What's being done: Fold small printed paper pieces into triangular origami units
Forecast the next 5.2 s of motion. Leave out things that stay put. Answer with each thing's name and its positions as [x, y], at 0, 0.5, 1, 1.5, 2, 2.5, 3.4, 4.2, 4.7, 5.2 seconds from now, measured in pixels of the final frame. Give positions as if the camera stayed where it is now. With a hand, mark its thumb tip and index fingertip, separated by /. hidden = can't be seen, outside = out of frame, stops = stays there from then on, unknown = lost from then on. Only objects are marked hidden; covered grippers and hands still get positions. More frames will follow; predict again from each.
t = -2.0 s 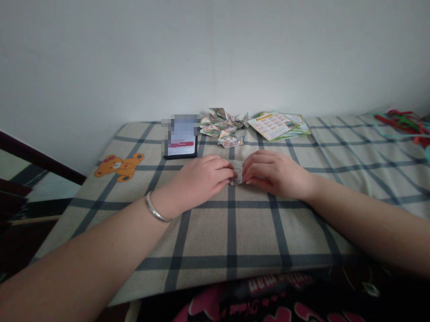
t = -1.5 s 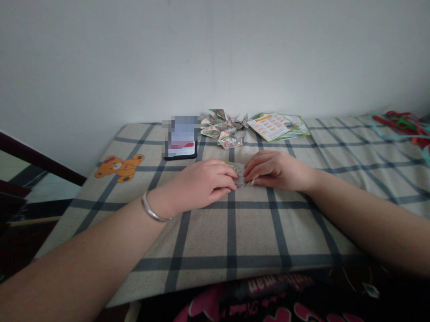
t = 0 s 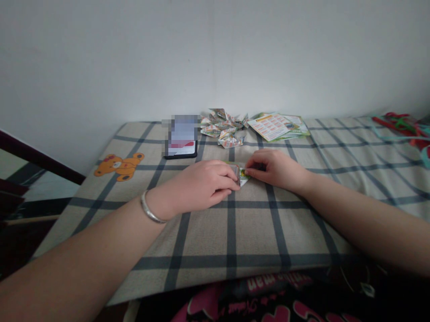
right hand: [246, 172]/[247, 174] [251, 180]/[249, 181] [248, 177]/[243, 169] [242, 172]/[245, 174] [243, 172]/[246, 173] [248, 178]/[245, 175] [250, 177]/[247, 177] [251, 183]/[247, 186] [252, 183]/[251, 186] [263, 173]/[261, 176]

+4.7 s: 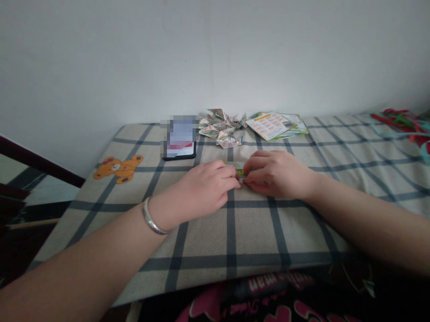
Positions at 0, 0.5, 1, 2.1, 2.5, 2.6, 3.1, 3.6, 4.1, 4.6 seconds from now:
small folded printed paper: [240, 174] [241, 173] [241, 173] [241, 176] [241, 176] [241, 178] [243, 186] [240, 188] [238, 191] [238, 192]
left hand: [227, 189]/[236, 189] [223, 189]/[237, 190] [224, 190]/[234, 192] [232, 187]/[229, 184] [230, 186]/[230, 182] [231, 189]/[233, 181] [232, 189]/[236, 186] [229, 187]/[234, 185] [229, 188]/[231, 188] [228, 188]/[231, 189]
right hand: [250, 183]/[249, 186] [261, 173]/[259, 176] [257, 170]/[259, 170] [249, 172]/[253, 173] [252, 174]/[248, 177] [250, 175]/[247, 177] [246, 183]/[241, 182] [246, 187]/[245, 186] [245, 195]/[241, 195] [249, 194]/[240, 194]

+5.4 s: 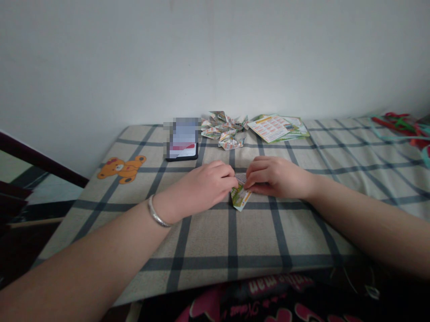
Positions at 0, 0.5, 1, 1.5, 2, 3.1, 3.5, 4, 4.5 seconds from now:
small folded printed paper: [241, 192] [238, 190] [238, 188] [238, 187] [239, 183] [235, 180] stops
left hand: [230, 189]/[233, 189] [238, 196]/[237, 186] [238, 197]/[237, 184] [237, 200]/[236, 187] [231, 188]/[235, 185] [228, 181]/[217, 183] [231, 183]/[225, 182] [230, 181]/[219, 184] [231, 178]/[220, 183]
right hand: [250, 190]/[246, 190] [248, 190]/[248, 188] [248, 189]/[245, 188] [247, 188]/[244, 187] [249, 182]/[247, 186] [245, 178]/[250, 180] stops

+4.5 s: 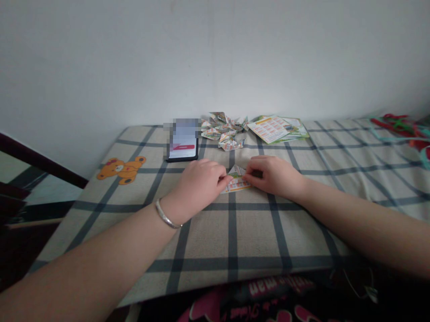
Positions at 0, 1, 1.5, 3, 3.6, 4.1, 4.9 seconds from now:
left hand: [231, 179]/[220, 184] [230, 187]/[236, 184] [229, 189]/[237, 186] [218, 183]/[217, 189] [227, 181]/[236, 163] [230, 183]/[235, 162] [229, 180]/[240, 166]
right hand: [245, 177]/[251, 179] [245, 176]/[246, 176] [252, 180]/[242, 185] [271, 174]/[261, 182] [253, 180]/[249, 173] stops

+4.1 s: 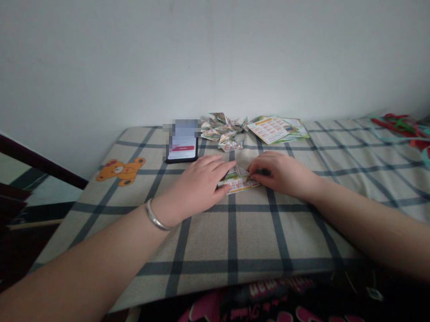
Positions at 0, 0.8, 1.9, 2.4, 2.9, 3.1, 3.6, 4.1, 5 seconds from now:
small folded printed paper: [239, 181] [239, 179] [242, 174] [239, 182] [239, 183] [237, 184] [233, 191] [234, 189] [236, 182]
left hand: [230, 185]/[235, 163] [229, 181]/[240, 167] [231, 177]/[232, 178] [228, 183]/[228, 185] [227, 181]/[229, 182] [226, 181]/[228, 183] [227, 181]/[230, 183] [227, 181]/[229, 185] [236, 190]/[230, 188]
right hand: [252, 176]/[251, 176] [252, 178]/[251, 175] [256, 178]/[251, 176] [249, 191]/[241, 189] [249, 187]/[241, 184] [250, 187]/[240, 184] [248, 193]/[242, 191] [246, 192]/[246, 191] [243, 188]/[244, 187]

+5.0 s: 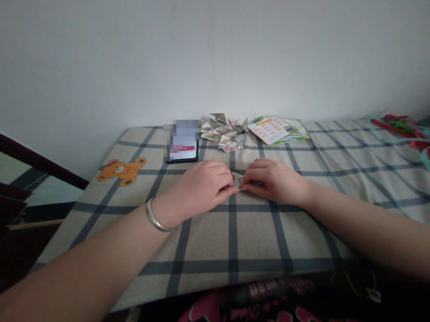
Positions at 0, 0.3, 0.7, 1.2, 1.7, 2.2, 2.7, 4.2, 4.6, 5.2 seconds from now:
left hand: [237, 190]/[231, 188] [237, 189]/[227, 190] [237, 188]/[228, 188] [236, 187]/[228, 186] [235, 187]/[235, 186] [235, 191]/[237, 189] [235, 192]/[236, 191] [224, 190]/[227, 195] [221, 189]/[226, 197] [219, 188]/[227, 197]
right hand: [244, 189]/[245, 187] [241, 185]/[244, 185] [240, 182]/[242, 183] [241, 182]/[244, 183] [243, 181]/[245, 182] [245, 179]/[246, 179] [247, 189]/[242, 190] [261, 187]/[256, 190] [264, 186]/[258, 189] [268, 185]/[264, 190]

